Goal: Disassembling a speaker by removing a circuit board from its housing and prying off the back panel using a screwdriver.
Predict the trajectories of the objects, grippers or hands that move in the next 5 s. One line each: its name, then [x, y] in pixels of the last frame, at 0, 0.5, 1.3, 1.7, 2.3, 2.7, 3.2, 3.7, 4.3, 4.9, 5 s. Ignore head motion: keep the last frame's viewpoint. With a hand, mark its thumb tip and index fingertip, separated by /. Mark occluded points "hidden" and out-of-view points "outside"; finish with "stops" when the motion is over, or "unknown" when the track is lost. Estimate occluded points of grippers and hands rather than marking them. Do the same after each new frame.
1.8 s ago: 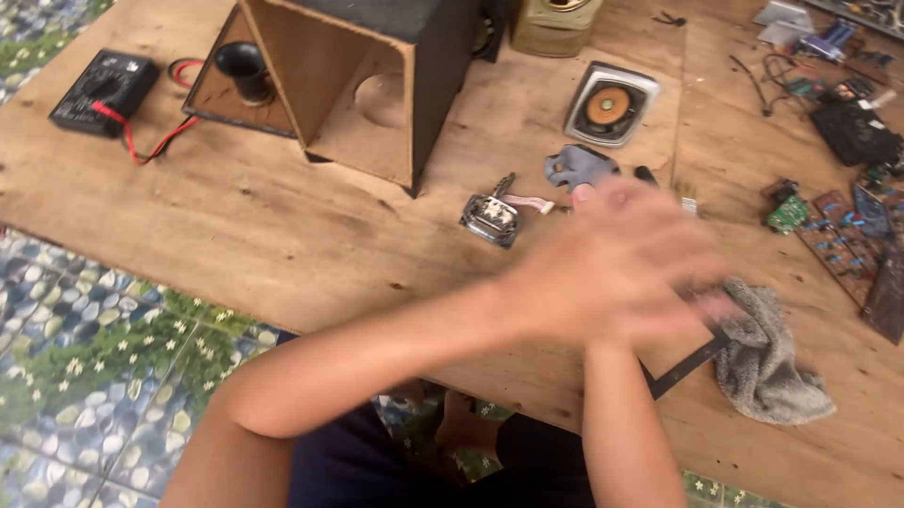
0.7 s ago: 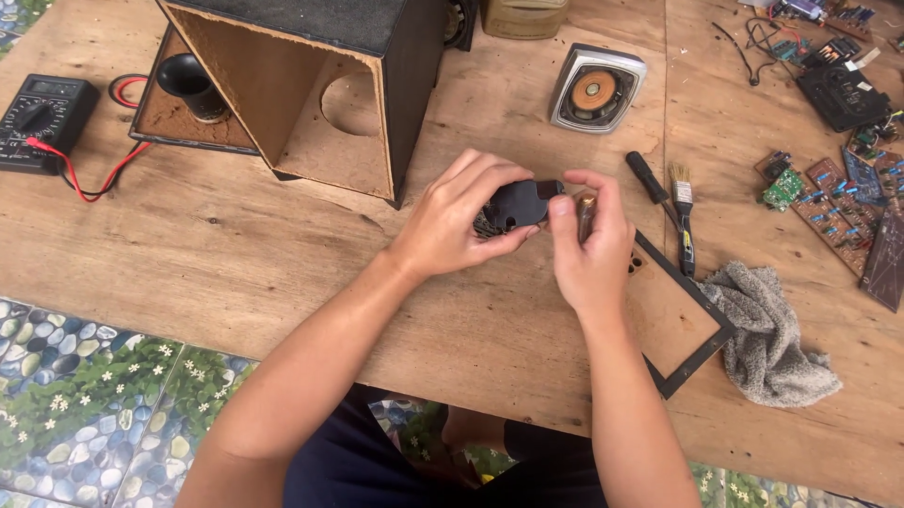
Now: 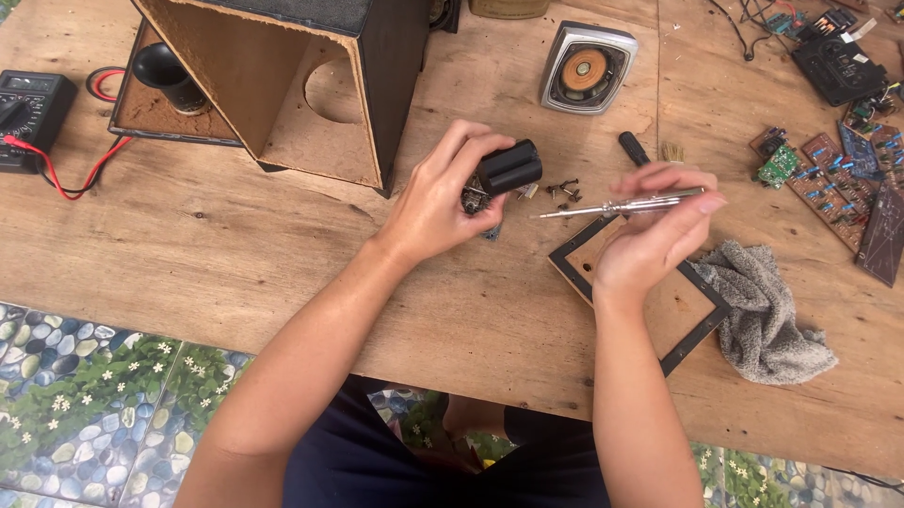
black plastic housing: [508, 167] [500, 167] [505, 168] [511, 173] [502, 171] [499, 171] [496, 181] [494, 176] [502, 187] [510, 184] [511, 186]
clear-handled screwdriver: [629, 205] [631, 184] [623, 198] [614, 201] [626, 194] [587, 210] [606, 210] [611, 207] [566, 198] stops
left hand: [500, 196]/[510, 141] [492, 195]/[501, 147] [493, 198]/[509, 153] [515, 198]/[514, 144] [511, 195]/[511, 144] [506, 193]/[498, 139] [509, 201]/[513, 154] [510, 201]/[496, 116] [518, 211]/[508, 126] stops
right hand: [720, 203]/[652, 187] [659, 180]/[662, 177] [664, 194]/[637, 189] [649, 201]/[628, 194] [657, 198]/[638, 182] [618, 205]/[598, 203] [654, 211]/[626, 202] [660, 218]/[628, 201] [590, 196]/[575, 189] [602, 190]/[582, 188] [602, 189]/[582, 185]

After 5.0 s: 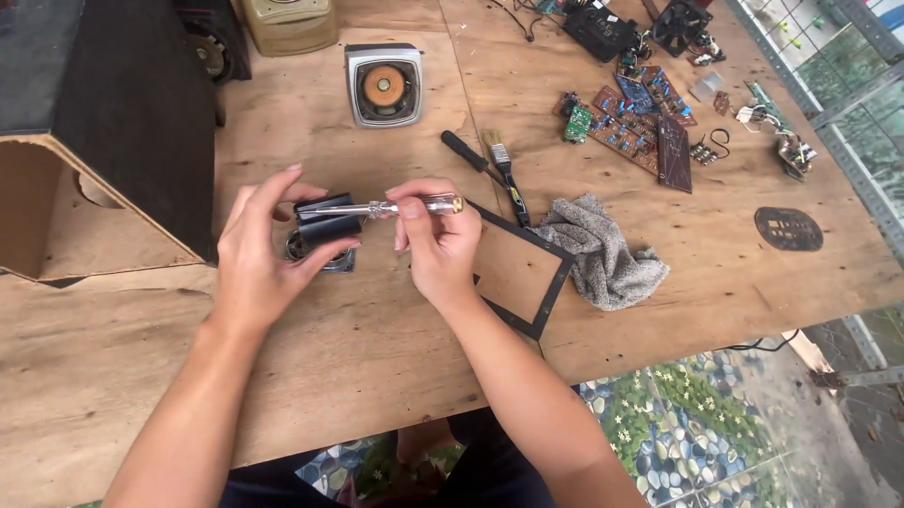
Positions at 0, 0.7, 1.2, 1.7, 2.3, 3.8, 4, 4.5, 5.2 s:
black plastic housing: [328, 219] [335, 236] [357, 219] [367, 221] [361, 247] [284, 113] stops
clear-handled screwdriver: [380, 209] [363, 161] [358, 171] [363, 157] [342, 200] [378, 175] [358, 167] [390, 199] [377, 240]
small circuit board with white ribbon cable: hidden hidden hidden hidden [307, 210] [307, 210] [307, 210] [308, 203] [335, 192]
left hand: [352, 235]/[298, 166] [276, 231]/[293, 173] [302, 214]/[313, 189] [350, 249]/[328, 208] [316, 240]/[322, 244] [313, 190]/[292, 207] [315, 207]/[296, 225] [314, 215]/[310, 225] [319, 208]/[320, 194]
right hand: [403, 197]/[390, 198] [365, 216]/[365, 166] [360, 205]/[365, 179] [391, 195]/[372, 181] [374, 214]/[357, 217] [380, 198]/[368, 159] [352, 203]/[349, 180] [370, 219]/[385, 219] [367, 208]/[366, 200]

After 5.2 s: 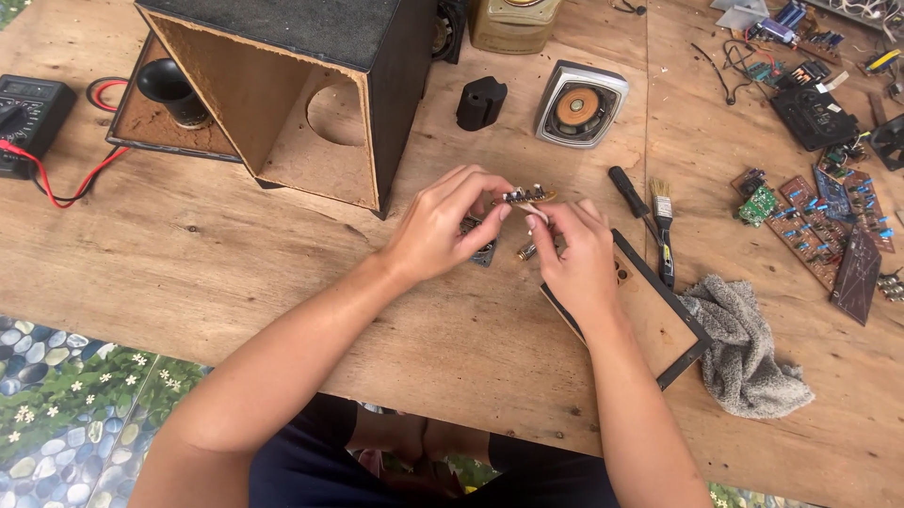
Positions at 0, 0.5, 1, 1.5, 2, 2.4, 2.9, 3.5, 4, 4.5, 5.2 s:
clear-handled screwdriver: [528, 250] [551, 232] [493, 179] [480, 195] [517, 175] [501, 181] [483, 190] [483, 190] [483, 190] [483, 190] [508, 151]
small circuit board with white ribbon cable: [525, 196] [680, 215] [636, 185] [535, 208] [608, 211] [611, 207] [590, 212] [585, 205] [589, 210] [602, 206] [583, 182]
left hand: [502, 205]/[509, 192] [541, 269]/[523, 243] [487, 194]/[474, 190] [464, 200]/[460, 199] [491, 195]/[496, 197] [546, 200]/[549, 200] [546, 250]/[539, 225] [551, 245]/[557, 214] [537, 239]/[547, 215] [482, 156]/[504, 144] [496, 174]/[497, 169]
right hand: [531, 218]/[533, 210] [644, 197]/[623, 196] [613, 192]/[589, 183] [530, 213]/[524, 206] [588, 222]/[588, 217] [592, 221]/[590, 218] [581, 229]/[589, 236] [582, 226]/[586, 242] [581, 230]/[582, 236] [588, 212]/[592, 222] [585, 205]/[563, 205]

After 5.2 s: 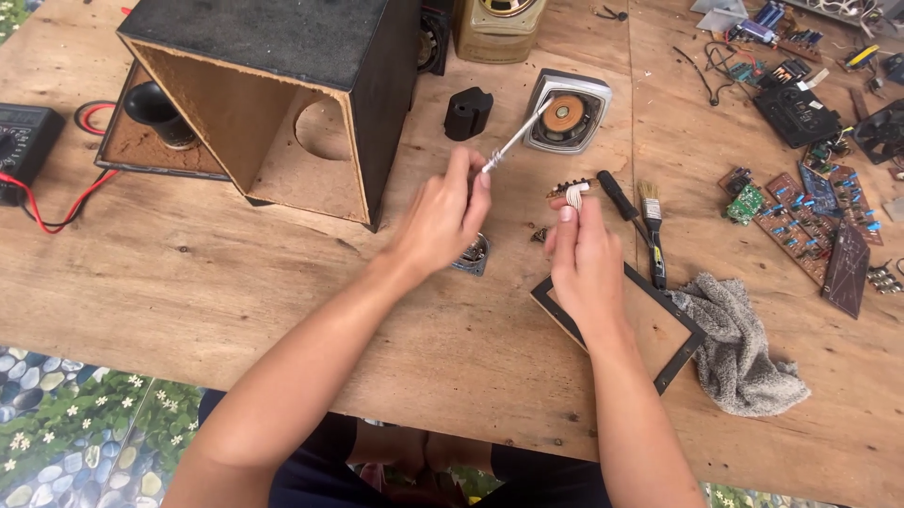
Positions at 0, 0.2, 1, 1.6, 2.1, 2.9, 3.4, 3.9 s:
clear-handled screwdriver: [494, 159] [541, 201] [534, 206] [526, 201] [523, 205] [526, 196] [589, 200] [601, 216]
small circuit board with white ribbon cable: [569, 188] [590, 194] [649, 191] [620, 186] [579, 196] [526, 138] [628, 149] [610, 161]
left hand: [483, 183]/[485, 177] [525, 211]/[524, 204] [526, 215]/[534, 201] [521, 209]/[524, 198] [523, 214]/[523, 193] [512, 200]/[531, 204] [516, 203]/[547, 181] [480, 183]/[518, 173]
right hand: [573, 210]/[551, 211] [600, 213]/[561, 219] [636, 214]/[614, 194] [619, 209]/[593, 202] [584, 218]/[559, 225] [530, 227]/[535, 211] [580, 219]/[558, 208] [597, 233]/[569, 233]

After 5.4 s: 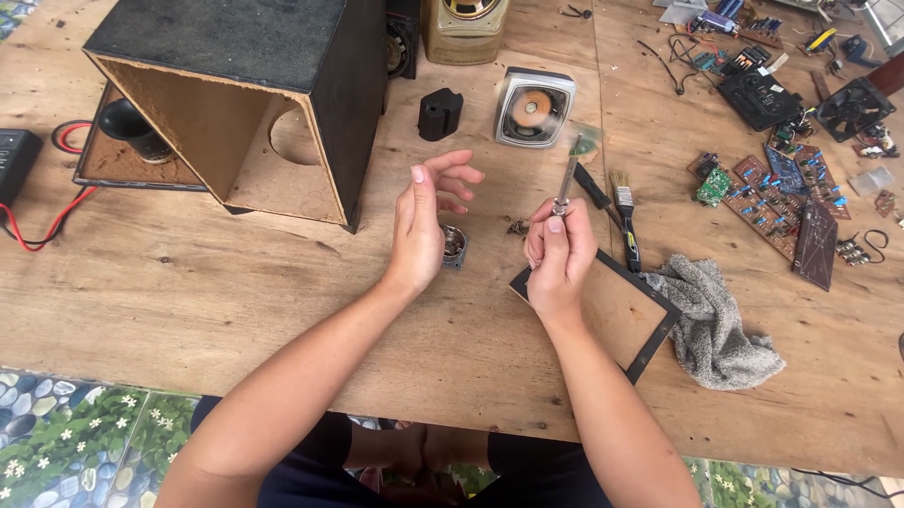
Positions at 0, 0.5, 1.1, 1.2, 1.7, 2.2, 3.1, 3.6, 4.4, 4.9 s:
clear-handled screwdriver: [561, 203] [552, 208] [543, 204] [544, 204] [583, 195] [560, 200] [514, 206] [506, 209] [501, 213] [558, 216]
small circuit board with white ribbon cable: [585, 141] [569, 178] [575, 154] [565, 146] [629, 150] [599, 151] [484, 160] [467, 162] [452, 154] [502, 204]
left hand: [412, 168]/[469, 157] [409, 167]/[468, 156] [410, 168]/[468, 156] [409, 167]/[468, 156] [411, 167]/[470, 156] [408, 166]/[468, 155] [452, 181]/[469, 145] [451, 171]/[450, 146] [442, 166]/[430, 141] [503, 227]/[509, 183]
right hand: [556, 217]/[531, 224] [551, 219]/[528, 224] [540, 216]/[520, 224] [541, 215]/[521, 223] [571, 208]/[548, 210] [553, 215]/[531, 219] [515, 219]/[498, 229] [501, 224]/[493, 237] [484, 218]/[504, 222] [531, 205]/[524, 205]

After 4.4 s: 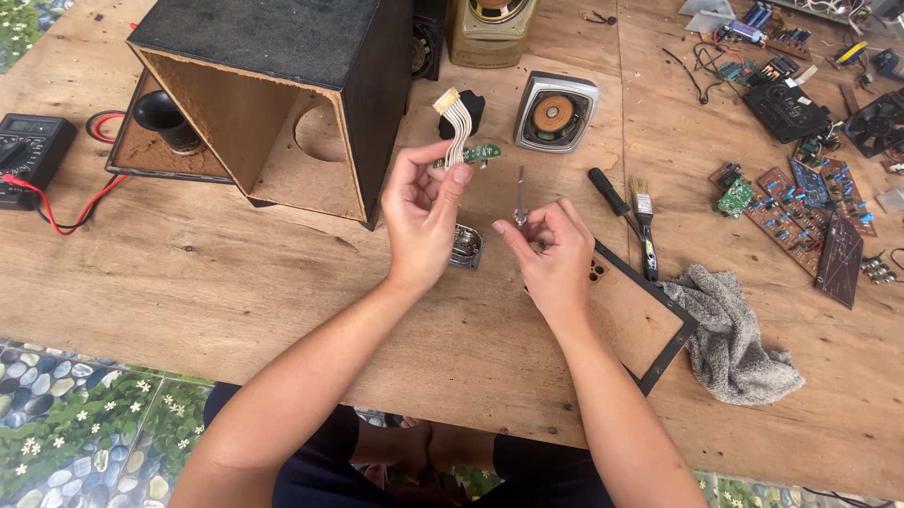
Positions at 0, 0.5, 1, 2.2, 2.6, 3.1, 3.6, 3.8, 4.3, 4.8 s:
clear-handled screwdriver: [520, 214] [577, 220] [582, 222] [564, 234] [566, 227] stops
small circuit board with white ribbon cable: [475, 154] [522, 205] [524, 202] [527, 193] [531, 201] [531, 201] [530, 198] [534, 202] stops
left hand: [464, 165]/[453, 141] [522, 228]/[530, 185] [520, 220]/[527, 193] [519, 218]/[520, 212] [521, 221]/[521, 233] [518, 220]/[513, 236] [507, 209]/[510, 223] [508, 213]/[508, 226] [506, 212]/[508, 217] [508, 215]/[505, 227]
right hand: [502, 219]/[522, 224] [550, 207]/[544, 207] [552, 206]/[547, 211] [540, 205]/[539, 192] [548, 209]/[540, 208] [547, 214]/[537, 215] [532, 215]/[539, 199] [530, 212]/[537, 194] [529, 213]/[540, 199] [533, 210]/[548, 203]

